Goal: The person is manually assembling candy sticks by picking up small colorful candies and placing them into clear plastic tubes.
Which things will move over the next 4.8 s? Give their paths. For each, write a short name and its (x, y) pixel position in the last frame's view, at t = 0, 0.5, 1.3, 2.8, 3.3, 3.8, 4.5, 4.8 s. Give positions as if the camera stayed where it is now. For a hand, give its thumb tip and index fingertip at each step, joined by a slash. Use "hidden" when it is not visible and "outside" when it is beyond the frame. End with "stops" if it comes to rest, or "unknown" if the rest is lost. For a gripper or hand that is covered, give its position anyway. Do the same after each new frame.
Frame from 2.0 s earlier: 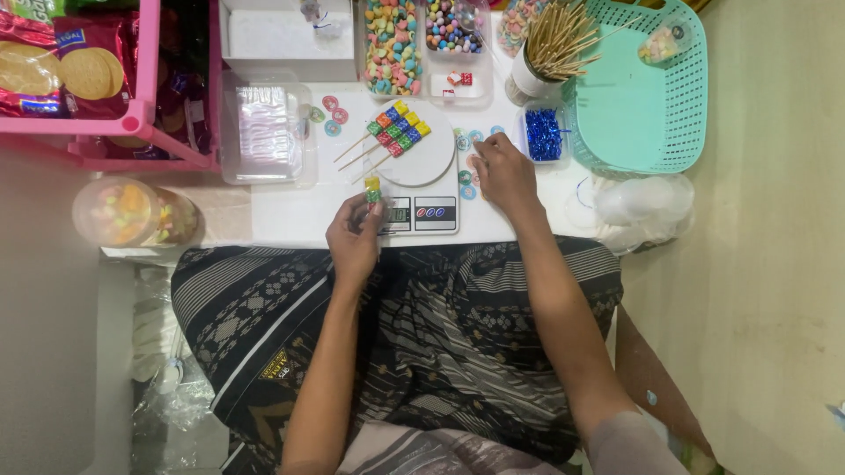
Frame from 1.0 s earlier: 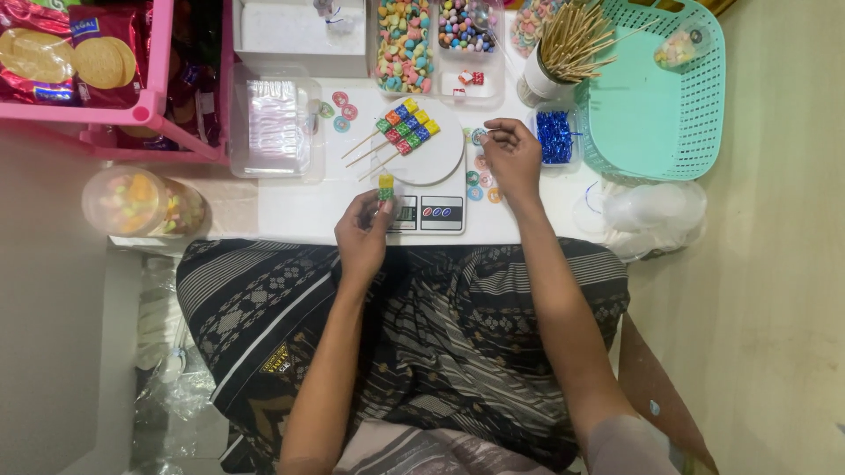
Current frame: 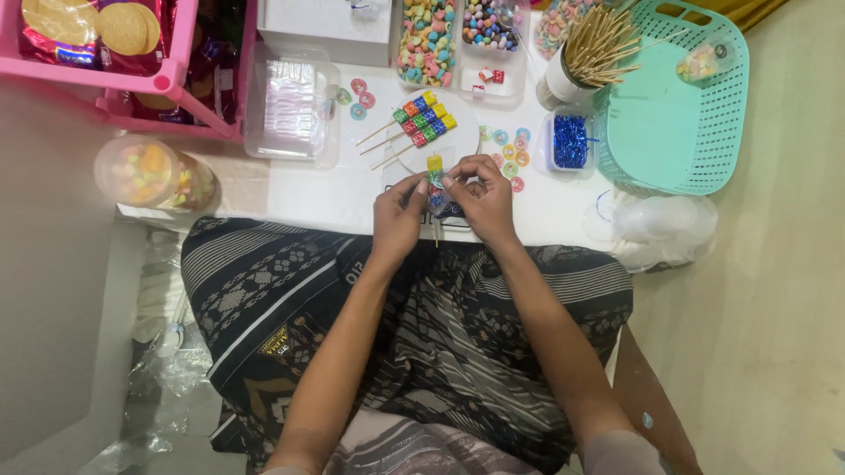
left hand: (426, 184)/(431, 173) (436, 185)/(437, 177) (429, 187)/(432, 184) (428, 183)/(427, 186) (438, 189)/(433, 172) (439, 196)/(436, 187) (443, 203)/(436, 195) (445, 206)/(433, 192)
right hand: (442, 180)/(448, 175) (439, 181)/(449, 176) (438, 184)/(444, 170) (432, 190)/(437, 169) (445, 177)/(453, 156) (439, 183)/(443, 175) (439, 189)/(445, 187) (445, 180)/(450, 178)

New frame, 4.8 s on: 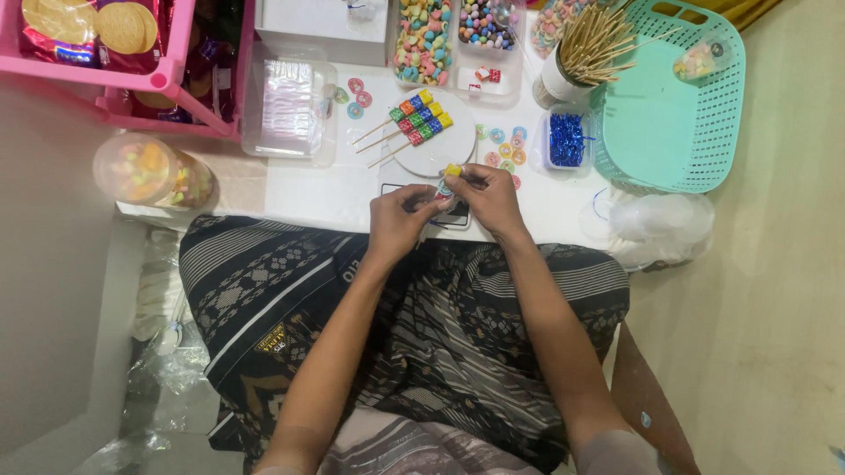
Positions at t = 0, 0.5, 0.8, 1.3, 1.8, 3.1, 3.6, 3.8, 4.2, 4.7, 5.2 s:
wrapped cube candy skewer: (446, 187) (450, 183) (448, 183) (382, 85) outside outside outside outside outside stops
round blue sticker: (444, 189) (450, 181) (447, 183) (382, 85) outside outside outside outside hidden hidden hidden
left hand: (446, 207)/(433, 194) (452, 226)/(440, 214) (444, 219)/(436, 210) (395, 129)/(382, 111) outside outside outside (345, 5)/outside (313, 10)/outside (433, 187)/(431, 164) (442, 209)/(444, 184)
right hand: (445, 181)/(451, 179) (466, 166)/(456, 155) (456, 175)/(454, 155) (497, 152)/(492, 132) (497, 148)/(490, 131) (488, 153)/(480, 141) (486, 154)/(478, 144) (487, 153)/(479, 143) (489, 153)/(482, 142) (478, 152)/(474, 144) (476, 153)/(477, 142)

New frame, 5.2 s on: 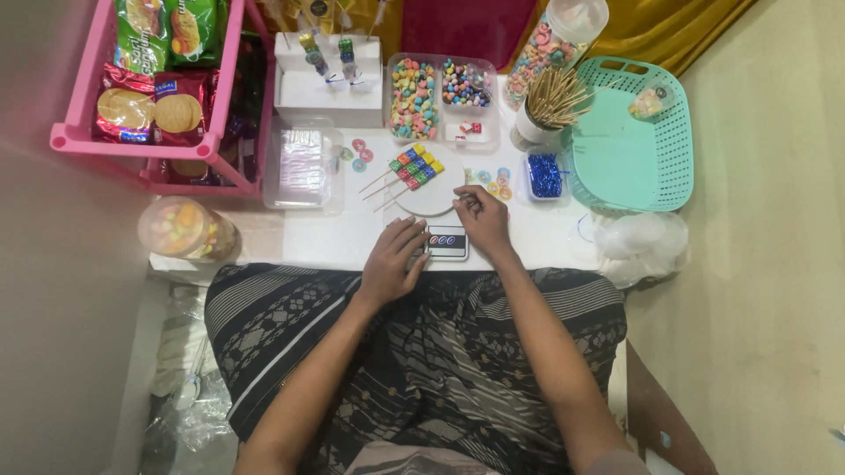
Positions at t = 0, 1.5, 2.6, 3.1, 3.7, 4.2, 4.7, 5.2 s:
small clear plastic bag: hidden hidden hidden hidden hidden hidden (298, 118) (439, 178)
left hand: (429, 254)/(429, 231) (311, 185)/(308, 189) (300, 165)/(288, 166) (284, 162)/(284, 145) (299, 159)/(296, 157) (295, 146)/(287, 146) (300, 118)/(293, 124) (432, 188)/(435, 176)

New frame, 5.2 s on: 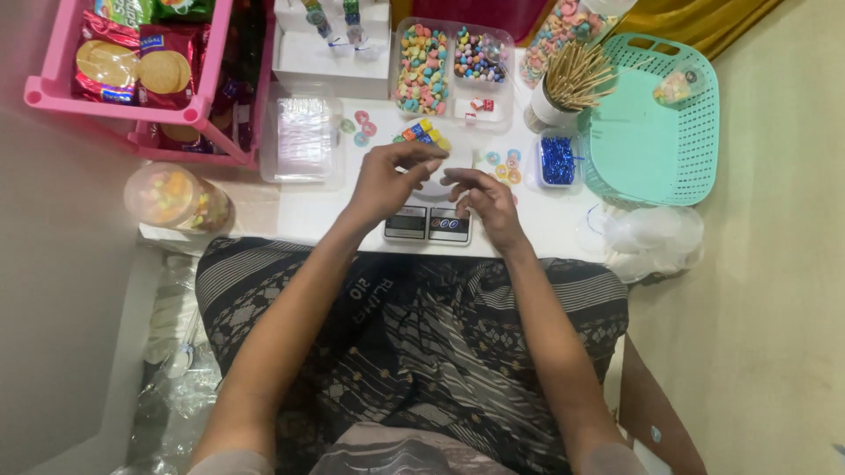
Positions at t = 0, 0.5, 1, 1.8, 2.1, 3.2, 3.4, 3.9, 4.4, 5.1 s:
cube candy skewer: (424, 154) (424, 154) (424, 154) (424, 154) (424, 154) (424, 154) (424, 154) (424, 154) (422, 155) (423, 175)
small clear plastic bag: (446, 156) (457, 163) (457, 168) (498, 159) (494, 160) (457, 183) (464, 171) (491, 155) stops
left hand: (438, 166)/(443, 154) (448, 184)/(445, 173) (444, 184)/(443, 178) (378, 180)/(376, 176) (390, 182)/(382, 179) (452, 204)/(447, 198) (447, 203)/(444, 194) (375, 181)/(370, 179) (378, 187)/(376, 187) (380, 218)/(388, 213)
right hand: (468, 189)/(448, 171) (464, 181)/(462, 178) (463, 180)/(464, 180) (482, 169)/(481, 170) (481, 169)/(485, 176) (462, 186)/(457, 180) (463, 184)/(461, 178) (493, 168)/(497, 166) (493, 173)/(489, 165) (498, 166)/(492, 165)

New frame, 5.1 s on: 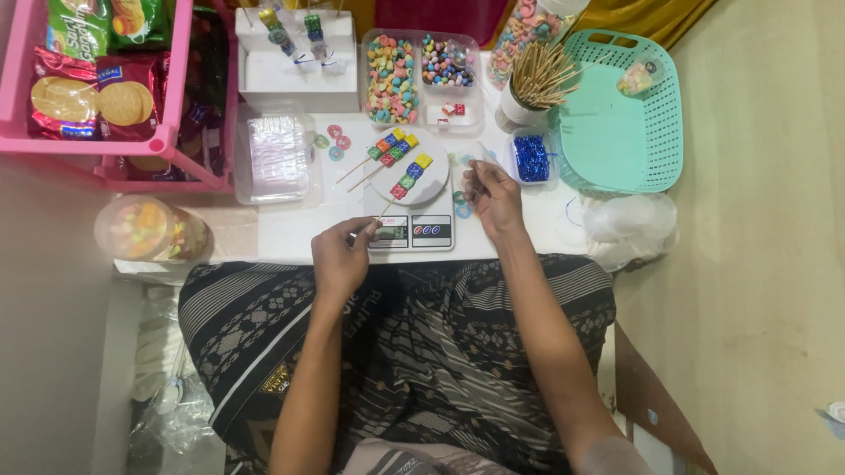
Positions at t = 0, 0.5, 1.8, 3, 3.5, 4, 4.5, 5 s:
cube candy skewer: (407, 182) (408, 190) (399, 220) (436, 287) (444, 283) (450, 286) (449, 272) (450, 269)
small clear plastic bag: (475, 156) (476, 166) (501, 217) (534, 272) (539, 263) (506, 258) (476, 256) (464, 260)
left hand: (368, 227)/(375, 222) (367, 236)/(374, 233) (358, 261)/(367, 254) (368, 303)/(381, 303) (378, 302)/(389, 302) (382, 302)/(393, 301) (384, 301)/(396, 301) (390, 303)/(398, 299)
right hand: (479, 166)/(472, 164) (481, 169)/(484, 186) (516, 213)/(509, 205) (544, 259)/(525, 263) (516, 267)/(512, 259) (475, 277)/(482, 260) (431, 283)/(438, 270) (393, 294)/(397, 290)

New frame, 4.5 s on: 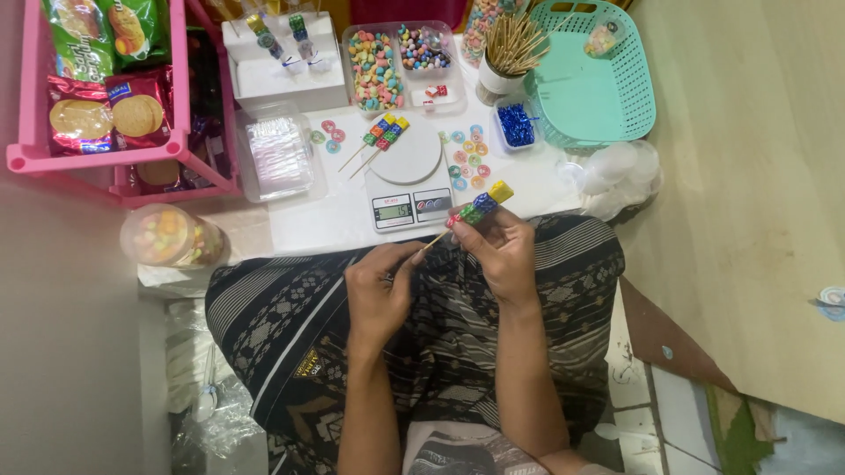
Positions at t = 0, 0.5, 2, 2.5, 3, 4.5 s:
cube candy skewer: (470, 214) (473, 208) (474, 182) (476, 184) (423, 225) (388, 213)
small clear plastic bag: (492, 197) (483, 199) (479, 170) (481, 174) (418, 206) (381, 197)
left hand: (415, 250)/(425, 248) (421, 249)/(428, 244) (437, 263)/(434, 265) (441, 265)/(431, 250) (435, 262)/(429, 255) (401, 245)/(398, 238)
right hand: (454, 228)/(458, 217) (423, 240)/(425, 237) (436, 250)/(427, 243) (436, 255)/(429, 246) (428, 277)/(422, 282) (397, 299)/(398, 277)

